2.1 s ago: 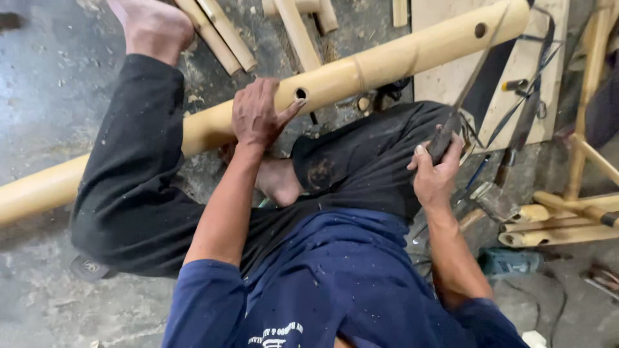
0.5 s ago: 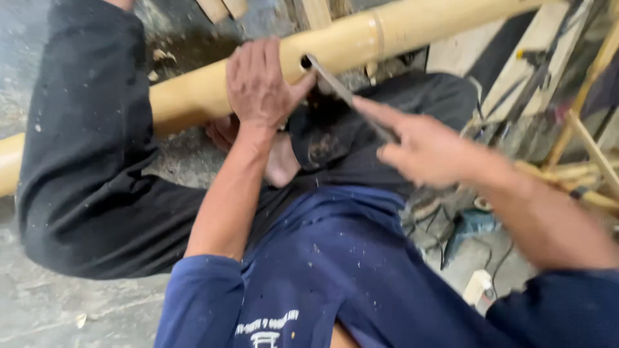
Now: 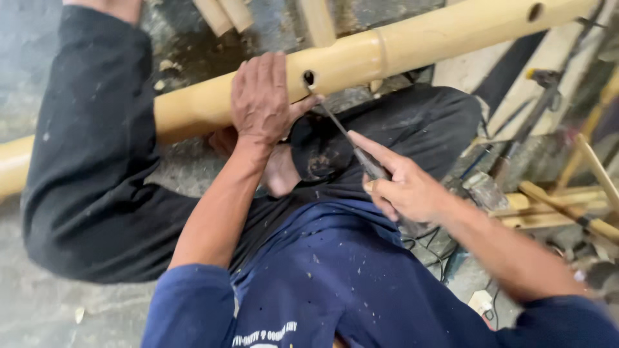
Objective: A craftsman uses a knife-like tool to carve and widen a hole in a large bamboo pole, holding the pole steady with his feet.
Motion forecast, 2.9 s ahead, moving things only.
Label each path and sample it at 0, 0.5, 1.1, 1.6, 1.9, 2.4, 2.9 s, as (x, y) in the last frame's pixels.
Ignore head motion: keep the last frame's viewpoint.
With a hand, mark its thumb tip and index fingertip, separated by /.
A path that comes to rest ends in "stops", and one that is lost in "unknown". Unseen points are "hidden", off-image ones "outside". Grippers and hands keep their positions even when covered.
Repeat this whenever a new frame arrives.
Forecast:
long carving knife with dark wooden handle: (360, 155) (340, 166) (322, 165) (338, 168) (345, 162) (359, 149) (352, 150)
left hand: (326, 100)/(282, 58) (318, 99)/(279, 62) (309, 98)/(280, 63) (320, 97)/(276, 61) (325, 111)/(279, 63) (326, 100)/(280, 63) (321, 110)/(279, 62)
right hand: (382, 196)/(352, 140) (348, 209)/(335, 151) (311, 205)/(328, 138) (336, 205)/(337, 143) (352, 207)/(351, 151) (370, 193)/(360, 136) (362, 193)/(347, 133)

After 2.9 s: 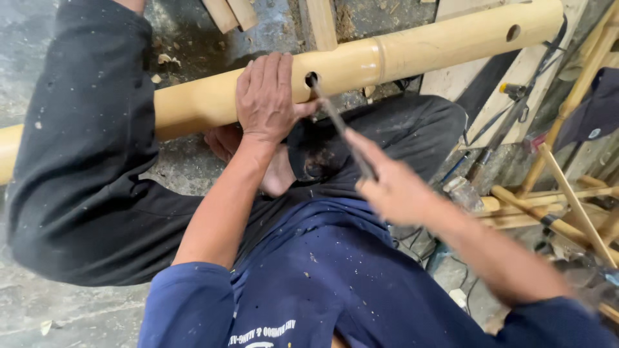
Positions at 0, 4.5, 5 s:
left hand: (328, 110)/(288, 61) (344, 94)/(329, 84) (359, 107)/(311, 56)

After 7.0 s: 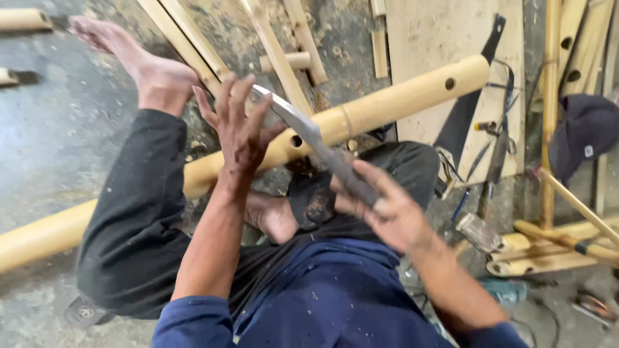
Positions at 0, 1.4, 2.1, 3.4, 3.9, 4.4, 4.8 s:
long carving knife with dark wooden handle: (324, 153) (360, 159) (342, 193) (318, 182) (334, 168) (343, 184) (339, 179)
left hand: (298, 130)/(273, 102) (302, 159)/(276, 135) (300, 159)/(278, 131) (298, 149)/(270, 130) (298, 149)/(271, 130) (304, 155)/(271, 133) (306, 160)/(271, 134)
right hand: (386, 206)/(366, 177) (347, 178)/(347, 172) (333, 209)/(341, 177) (325, 208)/(313, 171) (340, 186)/(322, 158) (351, 204)/(330, 168) (350, 199)/(327, 168)

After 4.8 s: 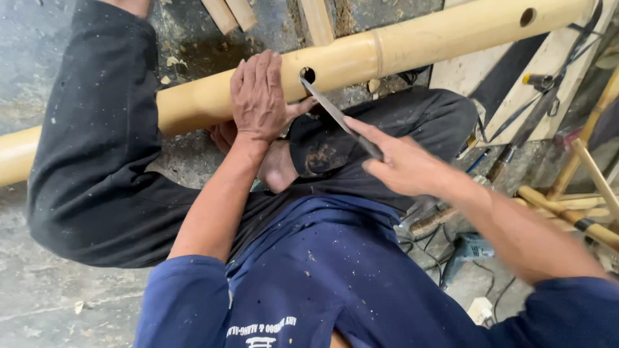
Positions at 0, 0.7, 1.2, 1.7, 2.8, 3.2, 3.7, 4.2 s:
long carving knife with dark wooden handle: (360, 138) (336, 151) (309, 151) (304, 162) (350, 145) (350, 118) (346, 143) (325, 158)
left hand: (319, 103)/(276, 61) (305, 102)/(269, 57) (302, 96)/(272, 53) (306, 101)/(276, 48) (316, 89)/(279, 55) (311, 79)/(279, 56) (319, 98)/(280, 55) (313, 97)/(287, 55)
right hand: (370, 168)/(345, 121) (344, 188)/(325, 135) (310, 194)/(305, 136) (291, 188)/(314, 134) (357, 172)/(337, 121) (362, 152)/(332, 104) (346, 174)/(338, 124) (323, 183)/(326, 143)

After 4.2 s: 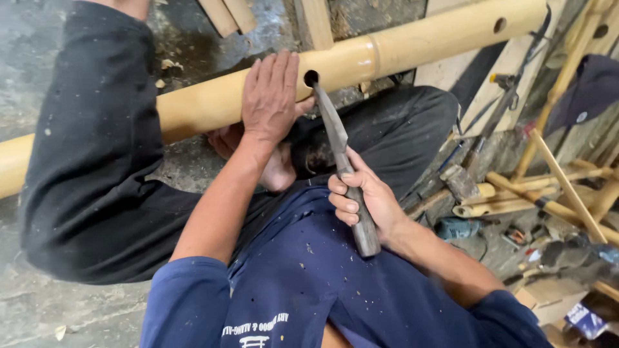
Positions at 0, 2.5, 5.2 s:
long carving knife with dark wooden handle: (341, 159) (332, 5) (308, 28)
left hand: (319, 101)/(297, 61) (347, 91)/(310, 61) (340, 88)/(286, 60)
right hand: (343, 184)/(339, 145) outside/(335, 27) (341, 34)/(279, 53)

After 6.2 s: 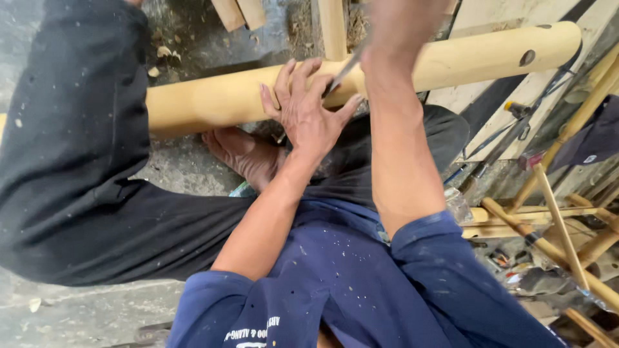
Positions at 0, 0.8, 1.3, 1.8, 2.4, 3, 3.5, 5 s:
long carving knife with dark wooden handle: (363, 48) (422, 62) (369, 49) (334, 56) (294, 86) (430, 89) (493, 264) (400, 162)
left hand: (358, 105)/(334, 93) (361, 121)/(322, 66) (364, 111)/(321, 93) (358, 108)/(319, 90) (332, 105)/(290, 85) (362, 139)/(313, 75) (402, 191)/(396, 181) (339, 123)/(301, 80)
right hand: outside (517, 51)/(447, 38) (447, 21)/(376, 50) outside/(340, 49) (330, 109)/(274, 115) (510, 99)/(452, 59) (509, 291)/(467, 268) (413, 194)/(376, 144)

